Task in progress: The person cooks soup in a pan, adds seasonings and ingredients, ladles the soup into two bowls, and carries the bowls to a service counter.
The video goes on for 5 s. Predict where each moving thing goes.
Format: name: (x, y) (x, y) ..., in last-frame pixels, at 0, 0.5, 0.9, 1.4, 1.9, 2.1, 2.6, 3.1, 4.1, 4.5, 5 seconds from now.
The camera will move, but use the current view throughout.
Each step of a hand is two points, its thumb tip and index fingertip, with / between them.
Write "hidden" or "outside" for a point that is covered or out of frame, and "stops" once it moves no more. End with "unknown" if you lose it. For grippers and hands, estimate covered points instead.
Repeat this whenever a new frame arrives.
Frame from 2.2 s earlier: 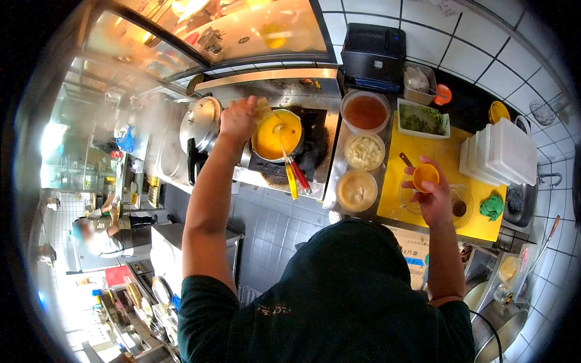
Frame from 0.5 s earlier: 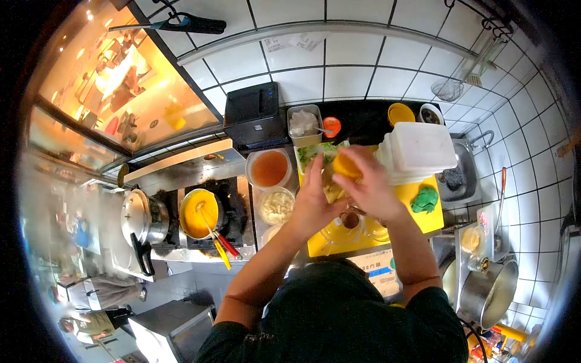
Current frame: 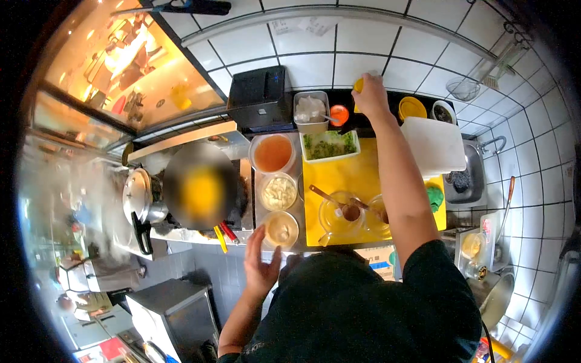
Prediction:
saucepan with red handle: (202, 195) (202, 195) (202, 195) (200, 194) (199, 195) (201, 199) (262, 213) (358, 259) (390, 294) (381, 287) (380, 277)
ladle with yellow handle: (217, 230) (217, 230) (210, 236) (174, 231) (175, 229) (174, 224) (210, 252) (323, 303) (361, 304) (361, 304) (353, 294)
brown wooden spoon: (368, 207) (368, 207) (368, 207) (368, 207) (368, 207) (368, 207) (368, 207) (368, 207) (375, 192) (372, 178) (372, 178)
left hand: (278, 248)/(265, 229) (222, 254)/(199, 250) (217, 244)/(212, 240) (174, 236)/(175, 234) (172, 234)/(174, 234) (172, 231)/(174, 231) (201, 252)/(204, 242) (306, 297)/(310, 284) (364, 204)/(372, 195) (339, 279)/(357, 267) (345, 277)/(348, 275)
right hand: (355, 91)/(364, 77) (320, 92)/(332, 73) (214, 222)/(211, 209) (217, 231)/(222, 231) (213, 235)/(218, 233) (214, 243)/(219, 242) (247, 275)/(253, 276) (321, 312)/(326, 312) (338, 328)/(343, 327) (330, 320)/(335, 319) (334, 318)/(337, 316)

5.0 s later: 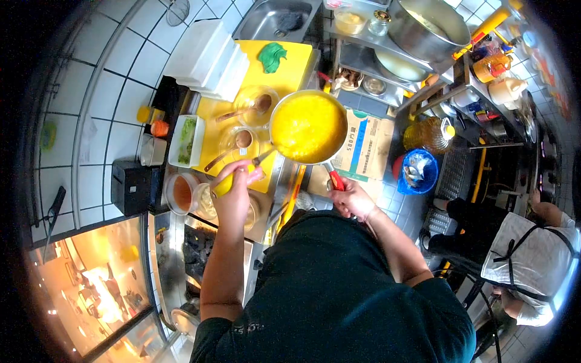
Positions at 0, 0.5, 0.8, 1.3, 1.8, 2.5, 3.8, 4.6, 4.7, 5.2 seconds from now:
saucepan with red handle: (309, 127) (303, 127) (295, 124) (266, 125) (243, 135) (240, 133) (235, 127) (234, 130) stops
ladle with yellow handle: (254, 162) (251, 151) (243, 149) (229, 177) (229, 171) (223, 186) (215, 187) (206, 193) (208, 191) (214, 187)
left hand: (243, 165)/(249, 161) (241, 158)/(249, 154) (229, 158)/(237, 154) (238, 195)/(236, 184) (242, 196)/(243, 186) (238, 209)/(238, 198) (235, 212)/(230, 198) (227, 222)/(224, 213) (230, 220)/(227, 212) (237, 216)/(234, 204)
right hand: (330, 194)/(332, 190) (328, 192)/(330, 188) (322, 191)/(325, 188) (296, 188)/(301, 185) (278, 191)/(283, 187) (272, 189)/(278, 187) (271, 181)/(278, 180) stops

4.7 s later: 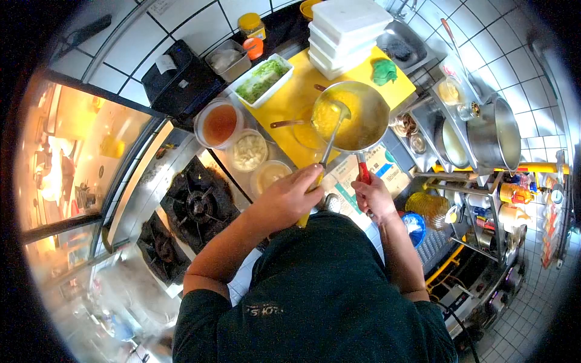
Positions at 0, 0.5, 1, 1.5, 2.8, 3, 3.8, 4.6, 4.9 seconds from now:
saucepan with red handle: (351, 116) (349, 114) (357, 112) (390, 95) (387, 78) (392, 76) (398, 72) (425, 106) (445, 148)
ladle with yellow handle: (324, 160) (328, 158) (337, 157) (361, 152) (373, 132) (375, 136) (364, 141) (404, 109) (465, 135)
left hand: (315, 198)/(317, 188) (321, 198)/(325, 184) (328, 197)/(330, 187) (349, 193)/(355, 174) (371, 171)/(378, 157) (377, 171)/(383, 158) (367, 179)/(363, 163) (383, 124)/(384, 113) (457, 136)/(456, 132)
right hand: (354, 182)/(359, 183) (354, 181)/(360, 183) (362, 179)/(367, 180) (387, 157)/(391, 161) (416, 140)/(419, 138) (421, 135)/(424, 132) (413, 131)/(416, 130) (418, 162)/(418, 162) (433, 194)/(433, 192)

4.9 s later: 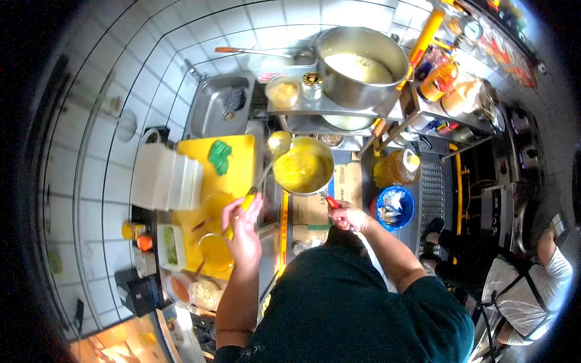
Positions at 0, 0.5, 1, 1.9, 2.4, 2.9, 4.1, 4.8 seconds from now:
saucepan with red handle: (303, 166) (358, 159) (352, 151) (342, 153) (307, 163) (289, 172) (340, 136) (347, 135)
ladle with yellow handle: (255, 188) (345, 129) (339, 128) (330, 140) (295, 193) (256, 204) (362, 53) (354, 48)
left hand: (241, 209)/(243, 201) (346, 137)/(347, 132) (334, 134)/(334, 131) (328, 145)/(328, 143) (302, 207)/(299, 199) (251, 221)/(251, 214) (359, 62)/(363, 60) (347, 45)/(349, 46)
right hand: (330, 215)/(332, 211) (368, 195)/(368, 195) (360, 184)/(359, 182) (354, 188)/(354, 185) (329, 204)/(332, 203) (318, 217)/(318, 214) (364, 181)/(363, 180) (368, 180)/(368, 179)

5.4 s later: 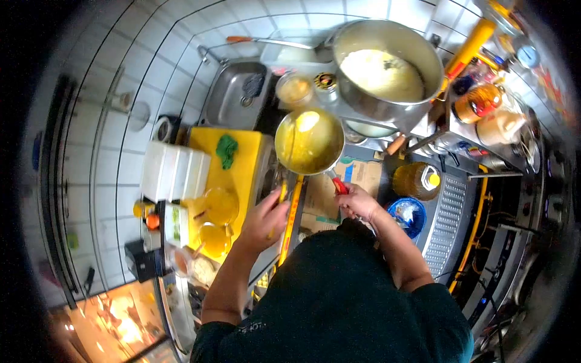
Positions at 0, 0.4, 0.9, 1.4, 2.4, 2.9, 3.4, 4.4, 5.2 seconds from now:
saucepan with red handle: (310, 141) (270, 158) (257, 172) (251, 170) (250, 173) (238, 175) (256, 178) (257, 191) (224, 200)
ladle with yellow handle: (286, 177) (252, 204) (230, 220) (218, 224) (210, 227) (219, 229) (232, 234) (229, 241) (185, 249)
left hand: (280, 213)/(283, 201) (256, 233)/(259, 223) (236, 242)/(236, 231) (226, 243)/(226, 235) (212, 230)/(213, 225) (237, 256)/(234, 246) (239, 252)/(238, 242) (229, 252)/(230, 247) (172, 264)/(174, 258)
right hand: (337, 201)/(335, 193) (300, 212)/(305, 210) (285, 222)/(289, 219) (285, 218)/(284, 214) (284, 219)/(287, 217) (272, 222)/(275, 220) (285, 228)/(290, 226) (292, 236)/(296, 234) (262, 242)/(265, 239)

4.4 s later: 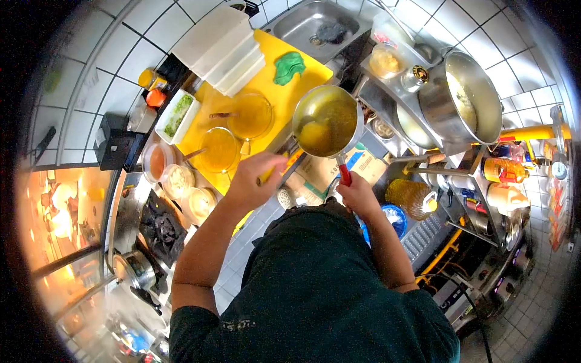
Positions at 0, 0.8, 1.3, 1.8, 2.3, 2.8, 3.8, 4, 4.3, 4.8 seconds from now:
saucepan with red handle: (327, 121) (296, 108) (304, 104) (309, 108) (281, 109) (284, 125) (254, 117) (257, 117) (256, 120) (257, 128)
ladle with yellow handle: (287, 156) (221, 138) (197, 144) (231, 155) (242, 151) (226, 164) (181, 184) (203, 193) (199, 197) (221, 182)
left hand: (279, 170)/(284, 163) (186, 151)/(193, 144) (180, 156)/(186, 151) (235, 191)/(235, 178) (239, 195)/(240, 178) (200, 169)/(209, 164) (178, 211)/(177, 202) (212, 225)/(209, 217) (210, 233)/(206, 222) (232, 219)/(228, 205)
right hand: (339, 186)/(343, 185) (315, 176)/(319, 175) (318, 170)/(323, 170) (324, 176)/(329, 174) (310, 180)/(315, 177) (311, 194)/(316, 191) (286, 182)/(290, 179) (288, 182)/(292, 180) (288, 184)/(294, 181) (295, 193)/(299, 189)

